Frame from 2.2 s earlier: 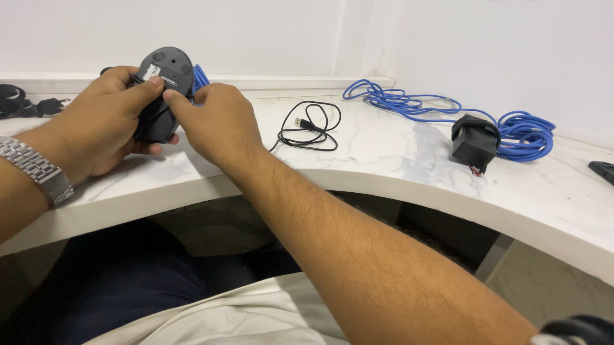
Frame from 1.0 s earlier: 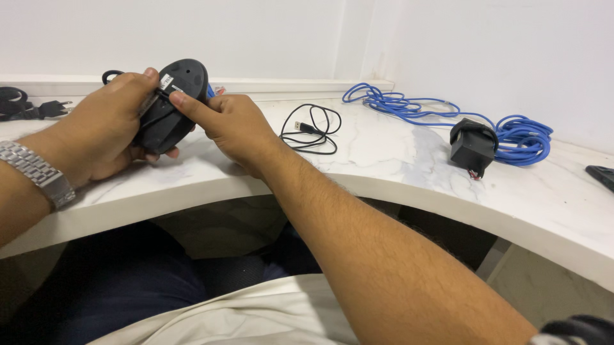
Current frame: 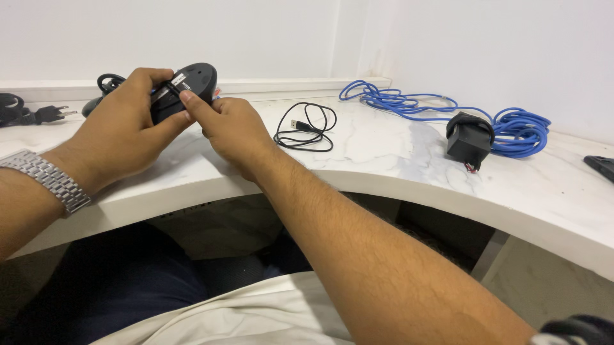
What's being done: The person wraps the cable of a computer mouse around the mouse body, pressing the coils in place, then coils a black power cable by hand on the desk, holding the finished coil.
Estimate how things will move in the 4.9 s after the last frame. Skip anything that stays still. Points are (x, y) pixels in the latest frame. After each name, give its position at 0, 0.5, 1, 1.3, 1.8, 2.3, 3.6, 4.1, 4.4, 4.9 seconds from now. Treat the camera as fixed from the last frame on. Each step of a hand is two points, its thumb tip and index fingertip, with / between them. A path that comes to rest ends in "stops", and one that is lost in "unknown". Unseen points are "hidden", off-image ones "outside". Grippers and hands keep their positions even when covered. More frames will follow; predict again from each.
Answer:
black wired computer mouse: (180, 97) (177, 92) (171, 101) (163, 102) (148, 92) (162, 112) (174, 103) (171, 96) (180, 98) (192, 101)
left hand: (188, 120)/(159, 82) (185, 106)/(160, 86) (162, 87)/(177, 107) (153, 75)/(164, 109) (128, 60)/(160, 93) (145, 77)/(167, 105) (189, 141)/(158, 77) (181, 111)/(165, 84) (183, 107)/(179, 90) (177, 109)/(182, 81)
right hand: (186, 94)/(200, 135) (189, 100)/(204, 137) (171, 100)/(207, 133) (163, 100)/(201, 125) (147, 85)/(190, 102) (147, 94)/(181, 127) (174, 77)/(194, 124) (168, 75)/(192, 113) (179, 76)/(188, 118) (185, 90)/(184, 111)

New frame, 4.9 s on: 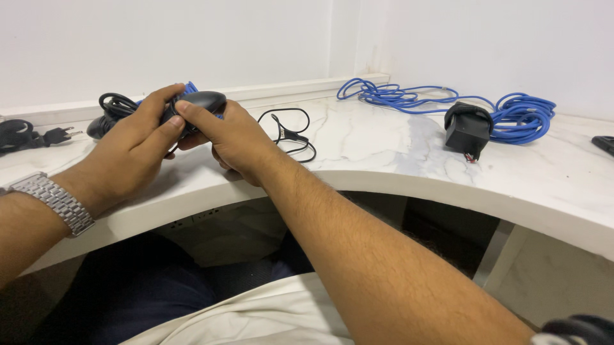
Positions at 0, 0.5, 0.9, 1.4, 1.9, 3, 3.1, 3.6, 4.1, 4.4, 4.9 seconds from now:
black wired computer mouse: (190, 113) (188, 123) (166, 128) (161, 130) (160, 127) (153, 127) (152, 127) (150, 131) (164, 131) (159, 135) (178, 111)
left hand: (176, 123)/(179, 95) (185, 105)/(190, 112) (149, 95)/(180, 115) (137, 94)/(170, 120) (158, 97)/(169, 110) (142, 97)/(160, 104) (145, 96)/(160, 107) (141, 99)/(154, 117) (155, 106)/(175, 124) (150, 110)/(176, 118) (182, 134)/(172, 97)
right hand: (182, 103)/(183, 123) (194, 102)/(190, 126) (168, 120)/(196, 114) (171, 123)/(197, 120) (178, 121)/(197, 124) (163, 128)/(188, 153) (164, 131)/(187, 153) (160, 115)/(177, 148) (168, 119)/(195, 150) (161, 127)/(185, 151) (183, 104)/(189, 135)

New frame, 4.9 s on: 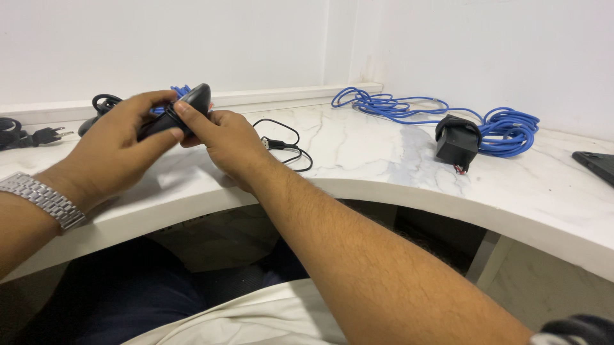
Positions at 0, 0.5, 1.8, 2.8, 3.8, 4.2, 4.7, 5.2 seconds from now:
black wired computer mouse: (176, 113) (171, 115) (162, 130) (145, 126) (156, 127) (139, 117) (152, 123) (135, 118)
left hand: (179, 136)/(170, 99) (183, 129)/(169, 104) (147, 97)/(164, 115) (128, 87)/(155, 108) (147, 97)/(153, 135) (111, 72)/(153, 112) (138, 92)/(165, 121) (118, 80)/(154, 114)
right hand: (181, 106)/(186, 137) (179, 107)/(181, 139) (172, 106)/(181, 137) (145, 110)/(163, 131) (148, 108)/(167, 134) (138, 99)/(162, 111) (151, 101)/(167, 137) (142, 93)/(155, 134)

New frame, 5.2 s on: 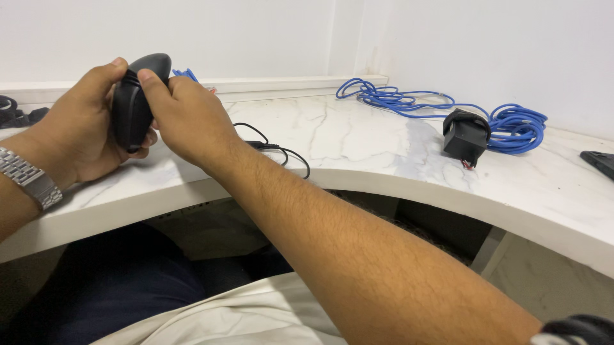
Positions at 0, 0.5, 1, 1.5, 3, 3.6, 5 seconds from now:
black wired computer mouse: (137, 101) (123, 97) (141, 100) (136, 98) (144, 100) (143, 99) (183, 99)
left hand: (121, 60)/(157, 98) (100, 60)/(147, 102) (119, 56)/(165, 102) (112, 61)/(161, 93) (126, 68)/(146, 84) (130, 77)/(161, 102) (188, 127)/(165, 83)
right hand: (145, 74)/(157, 118) (113, 76)/(131, 115) (129, 83)/(167, 111) (131, 91)/(166, 98) (148, 82)/(183, 90) (140, 93)/(179, 105) (189, 88)/(215, 124)

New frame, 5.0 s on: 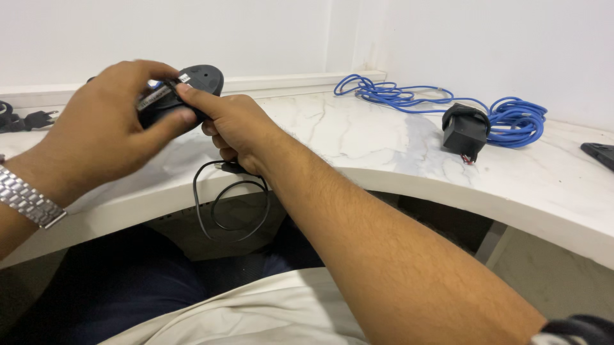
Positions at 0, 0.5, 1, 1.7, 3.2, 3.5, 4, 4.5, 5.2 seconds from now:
black wired computer mouse: (178, 96) (174, 96) (178, 94) (173, 98) (142, 113) (165, 108) (161, 103) (159, 93) (147, 106)
left hand: (184, 124)/(160, 79) (174, 124)/(167, 70) (185, 121)/(161, 75) (170, 126)/(158, 91) (113, 74)/(165, 110) (159, 105)/(140, 78) (169, 140)/(141, 85) (149, 97)/(144, 87) (133, 79)/(166, 104)
right hand: (185, 84)/(212, 121) (180, 93)/(197, 130) (182, 99)/(197, 134) (172, 91)/(187, 131) (150, 112)/(174, 139) (161, 99)/(188, 132) (157, 92)/(183, 132) (148, 74)/(170, 123) (147, 105)/(183, 106)

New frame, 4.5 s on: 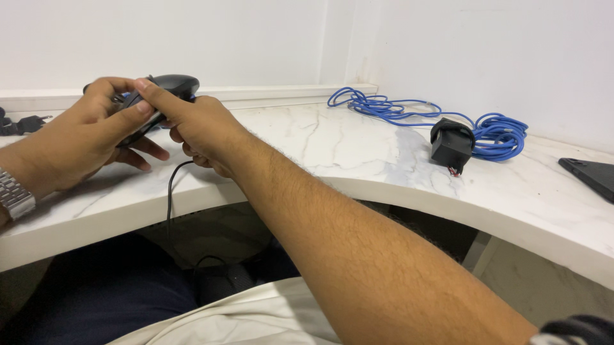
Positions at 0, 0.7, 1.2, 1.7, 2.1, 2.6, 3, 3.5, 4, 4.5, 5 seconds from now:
black wired computer mouse: (153, 102) (141, 115) (140, 118) (142, 118) (132, 101) (133, 108) (133, 110) (140, 112) (158, 103) (151, 107) (151, 100)
left hand: (144, 105)/(139, 95) (127, 88)/(161, 112) (126, 83)/(165, 118) (134, 95)/(149, 114) (118, 80)/(141, 97) (114, 73)/(143, 102) (103, 67)/(143, 106) (113, 72)/(148, 111) (160, 148)/(128, 85) (165, 151)/(120, 86) (163, 138)/(128, 67)
right hand: (143, 83)/(164, 131) (141, 114)/(177, 115) (142, 111)/(151, 129) (145, 109)/(160, 121) (134, 112)/(148, 130) (146, 115)/(171, 133) (145, 109)/(165, 135) (149, 107)/(166, 134) (164, 98)/(184, 133) (148, 115)/(167, 137) (154, 113)/(169, 138)

